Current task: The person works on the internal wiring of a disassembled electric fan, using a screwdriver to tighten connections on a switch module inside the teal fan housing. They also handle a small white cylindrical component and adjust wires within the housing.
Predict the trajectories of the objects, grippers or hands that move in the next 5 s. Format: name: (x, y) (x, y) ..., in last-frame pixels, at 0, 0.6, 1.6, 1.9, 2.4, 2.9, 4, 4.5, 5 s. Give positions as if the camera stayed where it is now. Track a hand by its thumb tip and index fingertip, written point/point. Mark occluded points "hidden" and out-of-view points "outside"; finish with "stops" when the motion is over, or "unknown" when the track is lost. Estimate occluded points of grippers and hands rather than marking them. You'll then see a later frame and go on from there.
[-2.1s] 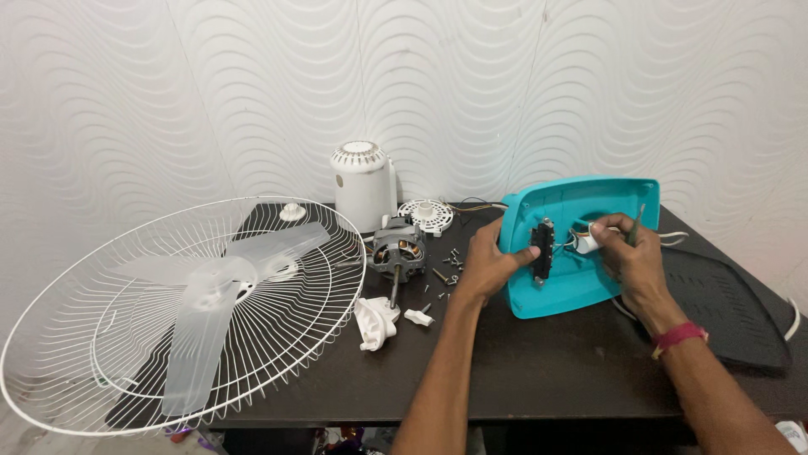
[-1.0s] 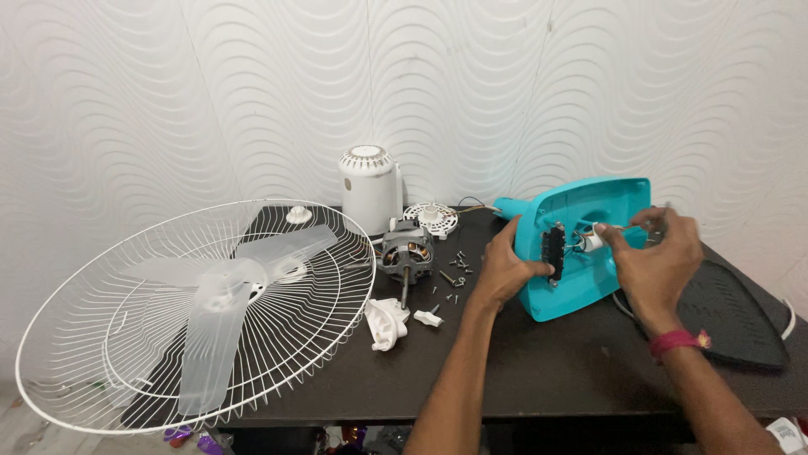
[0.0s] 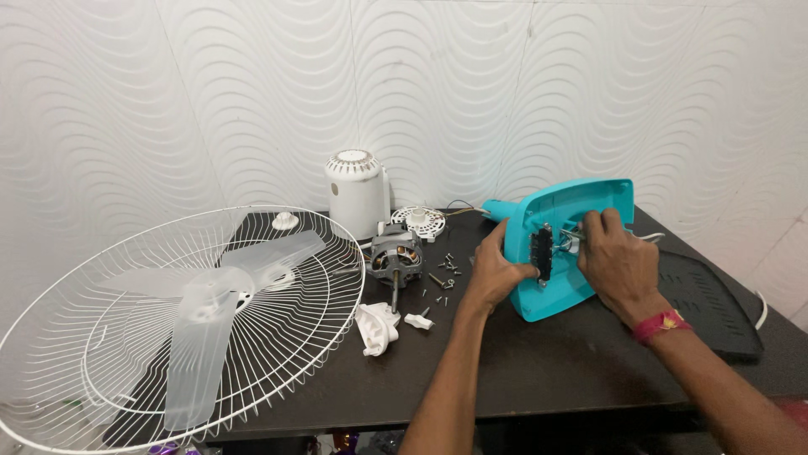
green-handled screwdriver: (578, 236) (582, 239) (585, 230) (581, 234) (636, 218) (621, 237) (618, 235) stops
white cylindrical capacitor: (574, 244) (578, 247) (578, 245) (579, 245) (588, 242) stops
white power cord with wires: (649, 236) hidden hidden hidden (614, 235) hidden hidden hidden hidden
left hand: (537, 274)/(527, 224) (537, 275)/(527, 220) (538, 275)/(526, 220) (540, 275)/(530, 220) (539, 269)/(535, 231) (543, 270)/(534, 229) (544, 271)/(537, 225) (550, 279)/(539, 222) (550, 286)/(548, 244)
right hand: (582, 232)/(594, 229) (586, 241)/(594, 228) (590, 234)/(599, 225) (592, 239)/(598, 224) (616, 237)/(624, 219) (643, 254)/(623, 233) (636, 255)/(619, 232) (623, 239)/(632, 244) (625, 228)/(636, 233)

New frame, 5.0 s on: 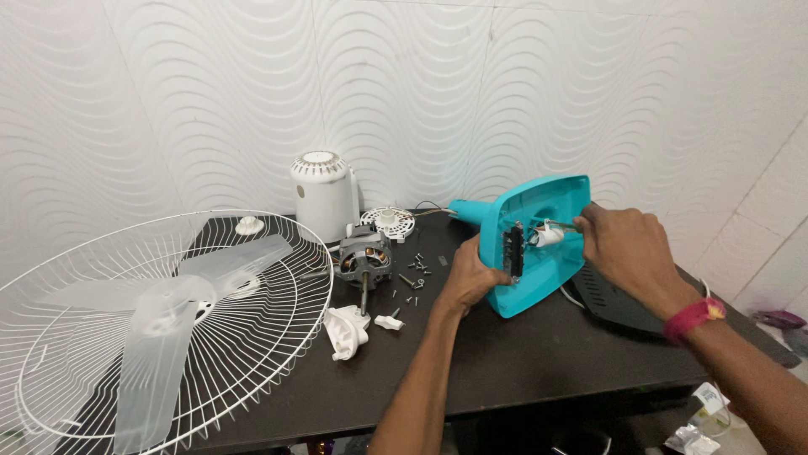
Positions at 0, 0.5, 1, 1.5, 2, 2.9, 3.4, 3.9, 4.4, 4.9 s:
green-handled screwdriver: (573, 227) (577, 230) (579, 237) (573, 230) (581, 234) (574, 231) (565, 232) (560, 236) (590, 235) (588, 240)
right hand: (582, 225)/(592, 229) (577, 237)/(588, 231) (577, 228)/(569, 247) (573, 234)/(578, 227) (574, 214)/(587, 248) (579, 225)/(577, 246) (543, 238)/(561, 235) (545, 252)/(552, 233) (591, 239)/(593, 228) (590, 247)/(589, 236)

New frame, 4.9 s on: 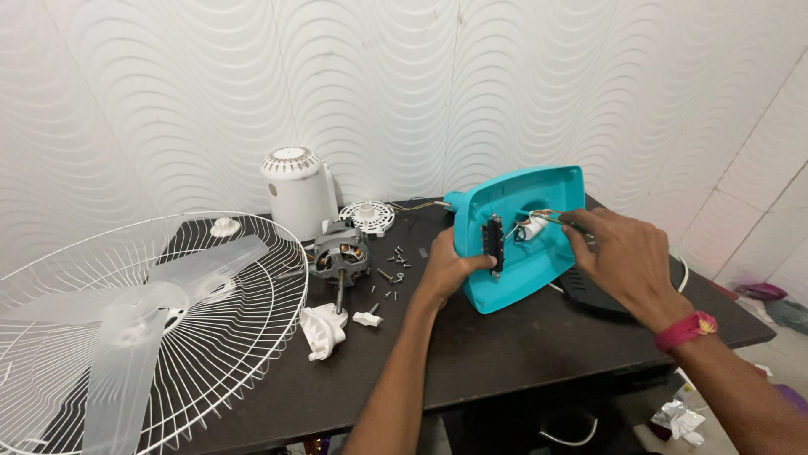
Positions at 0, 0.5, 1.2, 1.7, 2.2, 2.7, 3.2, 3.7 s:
teal fan base housing: (519, 238) (519, 237) (519, 237) (515, 234) (506, 228) (505, 229) (500, 232) (498, 231)
green-handled screwdriver: (564, 224) (561, 223) (591, 200) (634, 293) (633, 326) (602, 344) (624, 248) (680, 214)
black plastic base cover: (612, 281) (612, 281) (612, 281) (612, 281) (613, 290) (600, 307) (605, 319) (605, 319)
white cylindrical capacitor: (532, 226) (531, 227) (531, 226) (527, 223) (517, 219) (517, 220) (511, 226) (508, 225)
white power cord with wires: hidden hidden (584, 225) (587, 235) (587, 235) (587, 235) (588, 248) (604, 214)
left hand: (492, 264)/(487, 236) (487, 274)/(490, 239) (495, 271)/(489, 235) (494, 240)/(482, 221) (460, 213)/(457, 218) (453, 211)/(457, 229) (438, 208)/(446, 227) (434, 205)/(439, 231)
right hand: (567, 230)/(565, 220) (561, 226)/(568, 230) (600, 206)/(592, 221) (612, 325)/(617, 300) (604, 339)/(614, 332) (569, 345)/(575, 346) (598, 260)/(618, 243) (639, 208)/(639, 207)

